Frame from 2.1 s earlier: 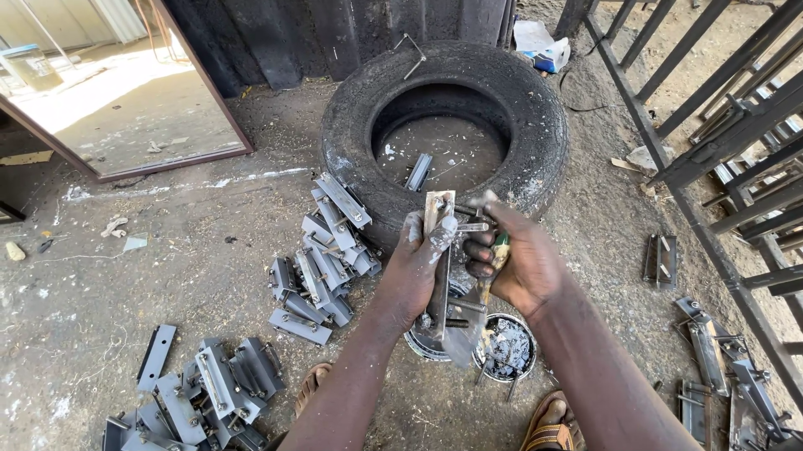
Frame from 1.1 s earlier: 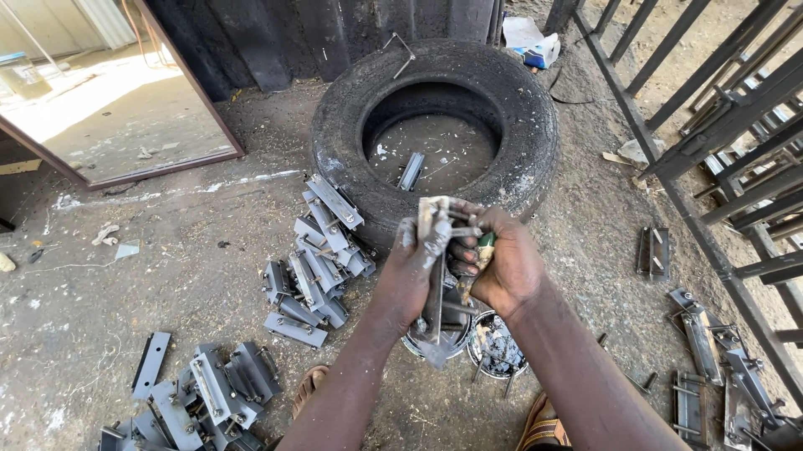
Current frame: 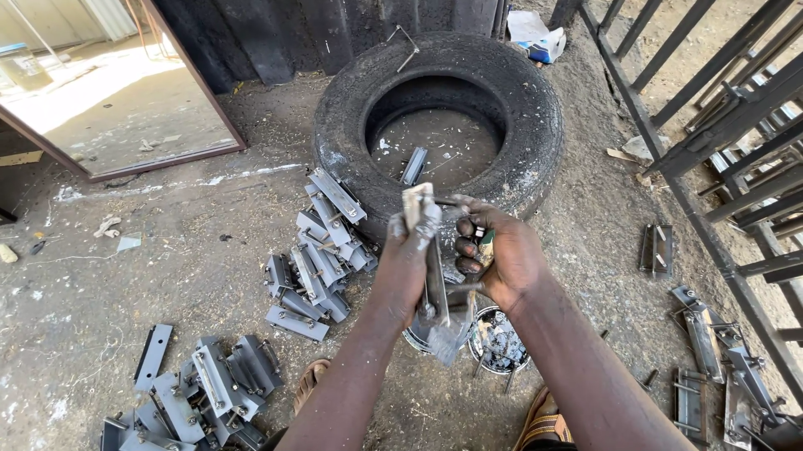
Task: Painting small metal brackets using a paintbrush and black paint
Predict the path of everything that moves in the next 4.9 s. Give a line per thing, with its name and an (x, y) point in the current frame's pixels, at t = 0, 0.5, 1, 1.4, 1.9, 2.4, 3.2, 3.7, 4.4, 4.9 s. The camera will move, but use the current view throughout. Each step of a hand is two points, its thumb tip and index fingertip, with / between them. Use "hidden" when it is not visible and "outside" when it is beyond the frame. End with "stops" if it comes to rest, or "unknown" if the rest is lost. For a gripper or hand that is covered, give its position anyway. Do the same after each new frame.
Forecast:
rusty metal angle bracket: (427, 251) (413, 236) (404, 231) (411, 231) (415, 234) (408, 264) (407, 267) (403, 271) (403, 267) (406, 252)
paintbrush with green-tipped handle: (462, 304) (471, 300) (481, 296) (481, 299) (544, 321) (577, 332) (534, 312) (517, 365) (443, 349) (417, 356)
narrow metal strip with two bolts: (440, 257) (429, 238) (462, 231) (485, 220) (447, 252) (536, 281) (508, 260) hidden hidden (396, 423)
left hand: (439, 206)/(436, 217) (405, 209)/(402, 215) (397, 211)/(387, 210) (428, 242)/(405, 235) (425, 239)/(416, 237) (399, 240)/(401, 241) (398, 247)/(410, 252) (394, 248)/(394, 248) (391, 268)/(404, 266) (385, 273)/(401, 266)
right hand: (473, 217)/(459, 206) (427, 245)/(436, 248) (456, 228)/(456, 229) (487, 195)/(477, 201) (431, 243)/(440, 251) (532, 262)/(538, 281) (506, 251)/(513, 262) (510, 310)/(512, 318) (409, 295)/(422, 314) (401, 302)/(403, 296)

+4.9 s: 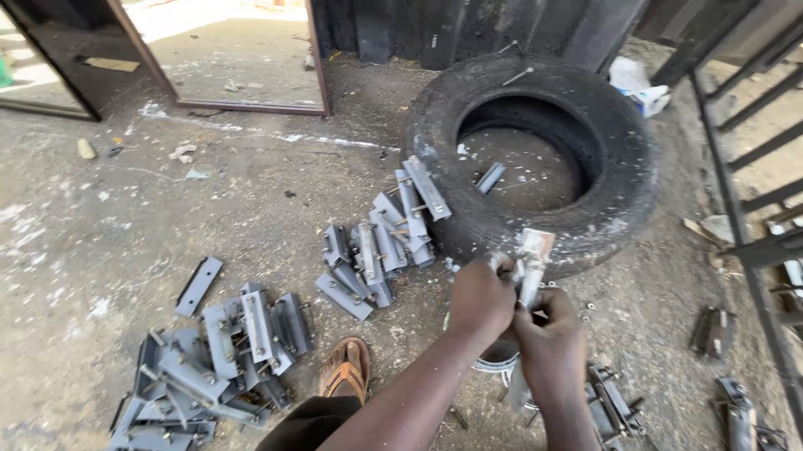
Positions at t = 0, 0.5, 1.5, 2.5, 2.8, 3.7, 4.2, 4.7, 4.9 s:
rusty metal angle bracket: (532, 268) (491, 246) (406, 194) (499, 227) (463, 212) (481, 206) (478, 202) (469, 196) (477, 196)
paintbrush with green-tipped handle: (522, 370) (481, 341) (461, 345) (514, 341) (531, 340) (494, 312) (488, 310) (500, 314) (494, 318)
left hand: (503, 281)/(518, 279) (464, 267)/(475, 260) (388, 207)/(401, 195) (487, 240)/(493, 253) (461, 217)/(467, 216) (467, 220)/(463, 214) (470, 217)/(471, 209) stops
right hand: (515, 313)/(519, 309) (495, 315)/(494, 301) (443, 356)/(434, 360) (538, 254)/(527, 260) (556, 297)/(553, 307) (490, 310)/(495, 323) (478, 308)/(491, 319) (504, 311)/(507, 320) (494, 311)/(498, 318)

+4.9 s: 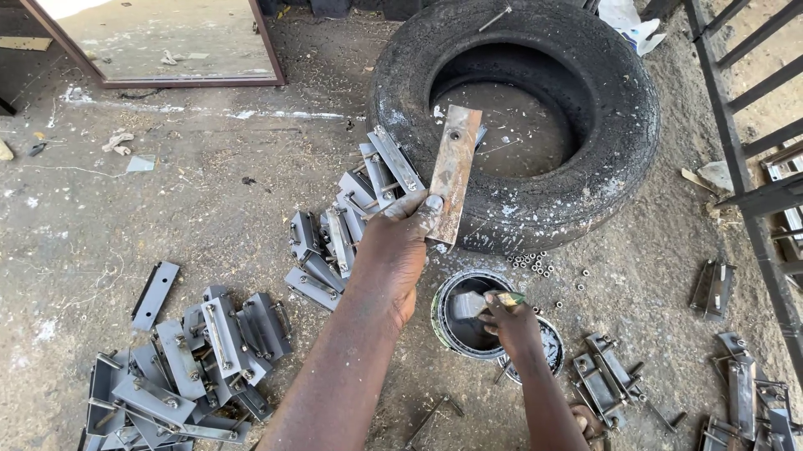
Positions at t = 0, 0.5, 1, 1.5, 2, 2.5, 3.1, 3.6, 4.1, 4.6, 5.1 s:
rusty metal angle bracket: (453, 175) (461, 176) (486, 205) (534, 226) (569, 235) (570, 226) (576, 235) (595, 271) (580, 248) (575, 251) (596, 264)
paintbrush with green-tipped handle: (486, 303) (496, 305) (619, 244) (680, 241) (653, 243) (646, 248) (659, 247) (723, 215) (732, 252) (680, 266) (770, 230)
left hand: (441, 206)/(441, 189) (451, 200)/(455, 189) (467, 205)/(480, 210) (499, 236)/(504, 243) (534, 245)/(535, 250) (541, 236)/(540, 240) (545, 242)/(540, 246) (580, 267)/(570, 277) (559, 258)/(558, 268) (554, 261)/(557, 269) (572, 273)/(573, 275)
right hand: (485, 297)/(489, 302) (508, 300)/(504, 312) (643, 244)/(628, 250) (723, 243)/(710, 235) (686, 234)/(673, 226) (654, 252)/(642, 241) (667, 248)/(661, 241) (735, 219)/(724, 215) (714, 264)/(709, 261) (672, 274)/(673, 271) (740, 239)/(746, 240)

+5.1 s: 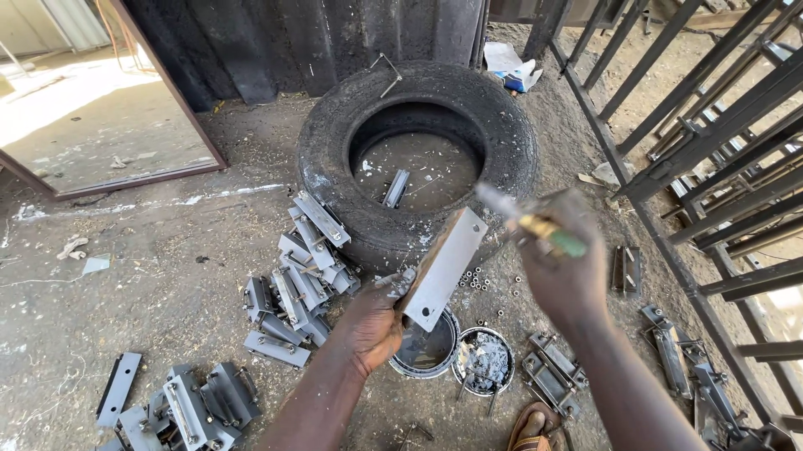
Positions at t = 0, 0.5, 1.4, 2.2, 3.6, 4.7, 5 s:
rusty metal angle bracket: (443, 268) (436, 262) (397, 232) (428, 272) (432, 246) (356, 232) (364, 231)
paintbrush with green-tipped handle: (529, 220) (531, 217) (464, 288) (551, 221) (511, 233) (420, 316) (418, 330)
left hand: (424, 279)/(431, 279) (416, 271)/(420, 275) (376, 261)/(385, 262) (406, 306)/(414, 307) (399, 291)/(402, 269) (345, 253)/(349, 247) (351, 258)/(356, 253)
right hand: (516, 230)/(519, 230) (514, 225)/(519, 222) (448, 297)/(459, 301) (539, 228)/(540, 219) (506, 244)/(504, 231) (416, 324)/(422, 337) (414, 336)/(414, 338)

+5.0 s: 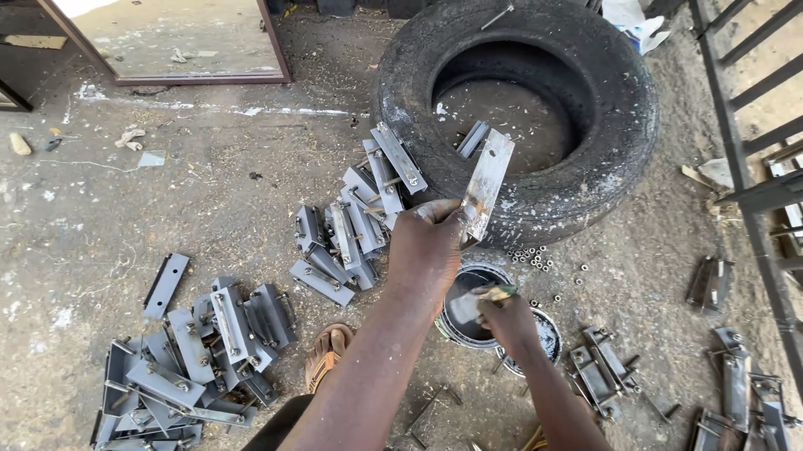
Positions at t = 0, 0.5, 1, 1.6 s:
rusty metal angle bracket: (486, 185) (484, 180) (534, 218) (554, 242)
paintbrush with green-tipped handle: (483, 301) (505, 323) (704, 231) (642, 230)
left hand: (466, 215)/(465, 209) (465, 208)/(468, 201) (478, 233)/(492, 230) (505, 241)/(514, 240)
right hand: (479, 307)/(476, 308) (500, 314)/(506, 319) (710, 232)/(699, 222) (651, 223)/(644, 221)

